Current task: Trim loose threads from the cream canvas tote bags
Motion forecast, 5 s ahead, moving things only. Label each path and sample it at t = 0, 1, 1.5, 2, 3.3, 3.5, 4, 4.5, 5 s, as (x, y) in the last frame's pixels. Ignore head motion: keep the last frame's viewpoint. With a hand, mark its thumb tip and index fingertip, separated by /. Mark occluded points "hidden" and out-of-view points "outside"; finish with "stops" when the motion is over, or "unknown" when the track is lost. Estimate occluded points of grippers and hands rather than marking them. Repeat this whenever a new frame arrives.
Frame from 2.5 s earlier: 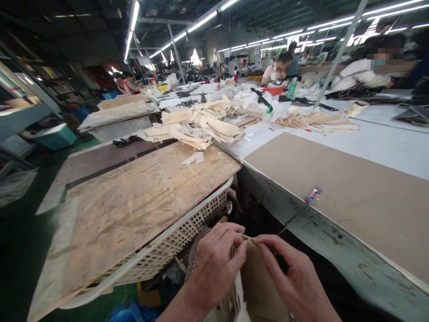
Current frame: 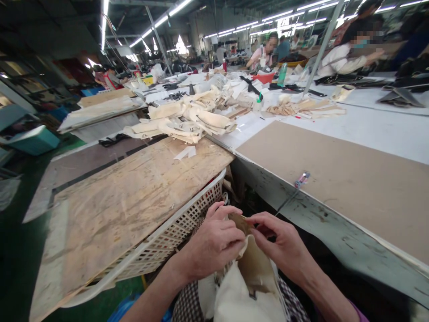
cream canvas tote bag: (245, 282) (244, 269) (243, 267) (233, 274) (231, 251) (233, 252) (226, 261) (217, 267) (223, 260)
left hand: (240, 239)/(244, 250) (234, 243)/(241, 229) (235, 248)/(241, 234) (215, 250)/(230, 233) (225, 219)/(227, 227) (230, 216)/(229, 220) (226, 224)/(227, 226) (215, 243)/(223, 239) (220, 224)/(222, 231)
right hand: (252, 230)/(244, 226) (254, 234)/(246, 227) (259, 230)/(249, 225) (244, 238)/(241, 243) (244, 240)/(240, 227) (243, 237)/(241, 232) (239, 230)/(231, 231) (222, 241)/(221, 247) (236, 225)/(228, 232)

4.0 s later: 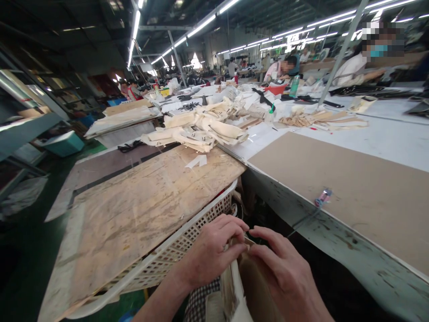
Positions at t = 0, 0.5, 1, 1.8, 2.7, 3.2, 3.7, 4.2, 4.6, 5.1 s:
cream canvas tote bag: (244, 292) (234, 299) (241, 290) (244, 288) (246, 287) (245, 288) (246, 287) (247, 288) stops
left hand: (243, 246)/(244, 249) (231, 268)/(241, 265) (236, 245)/(239, 254) (243, 240)/(245, 249) (240, 239)/(238, 241) (243, 240)/(249, 238) (241, 238)/(247, 246) (236, 243)/(244, 251) (237, 245)/(247, 246) (242, 243)/(248, 244)
right hand: (257, 254)/(248, 254) (239, 266)/(237, 273) (254, 249)/(245, 255) (256, 254)/(254, 258) (257, 249)/(260, 261) (258, 250)/(260, 262) (258, 253)/(259, 263) stops

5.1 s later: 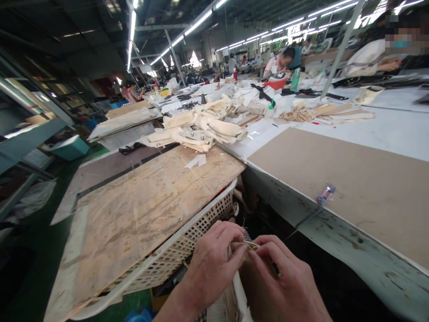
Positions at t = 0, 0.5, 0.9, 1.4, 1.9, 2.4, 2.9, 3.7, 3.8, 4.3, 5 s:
cream canvas tote bag: (247, 293) (247, 297) (257, 312) outside (249, 315) (246, 314) (244, 311) (232, 309) (236, 310) (256, 313) (259, 319)
left hand: (240, 245)/(245, 246) (247, 239)/(251, 246) (252, 237)/(257, 241) (244, 244)/(247, 252) (224, 250)/(228, 260) (226, 246)/(232, 254) (231, 249)/(236, 260) (231, 249)/(235, 260) (229, 247)/(235, 258) (234, 240)/(237, 250) (232, 242)/(236, 251)
right hand: (257, 257)/(255, 265) (256, 258)/(259, 261) outside/(288, 279) (297, 321)/(281, 300) (268, 302)/(256, 283) (266, 289)/(250, 281) (255, 278)/(239, 266) (238, 260)/(235, 272) (237, 255)/(241, 275) (265, 230)/(253, 243) (277, 305)/(269, 307)

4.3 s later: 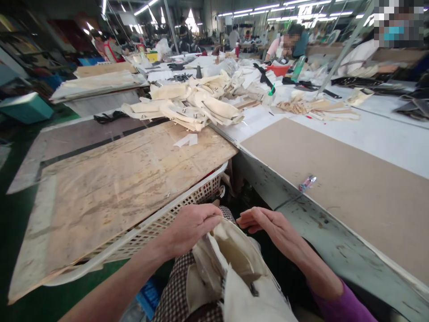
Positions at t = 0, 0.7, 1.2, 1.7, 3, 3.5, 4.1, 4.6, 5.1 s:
cream canvas tote bag: (236, 277) (237, 282) (231, 274) (235, 262) hidden hidden (210, 255) (215, 272) (222, 259)
left hand: (221, 217)/(223, 226) (219, 219)/(222, 226) (228, 229)/(234, 238) (224, 260)/(218, 232) unknown
right hand: (252, 209)/(238, 220) (254, 270)/(246, 272) (246, 253)/(239, 219) (230, 211)/(225, 219) (230, 225)/(230, 233) unknown

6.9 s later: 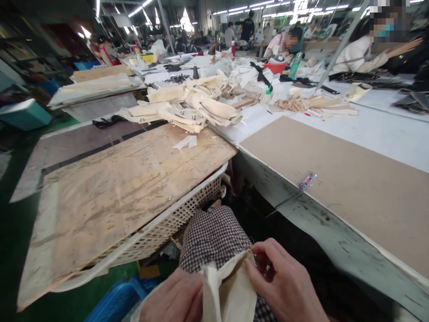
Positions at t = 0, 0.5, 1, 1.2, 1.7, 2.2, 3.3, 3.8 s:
cream canvas tote bag: (227, 293) (222, 261) (217, 264) (216, 266) (216, 269) (215, 272) (209, 281) (212, 279)
right hand: (250, 261)/(252, 264) (244, 225)/(241, 230) (237, 230)/(241, 240) (238, 237)/(242, 246) (240, 234)/(243, 243) (238, 235)/(240, 244) (239, 259)/(241, 273) (240, 259)/(240, 265)

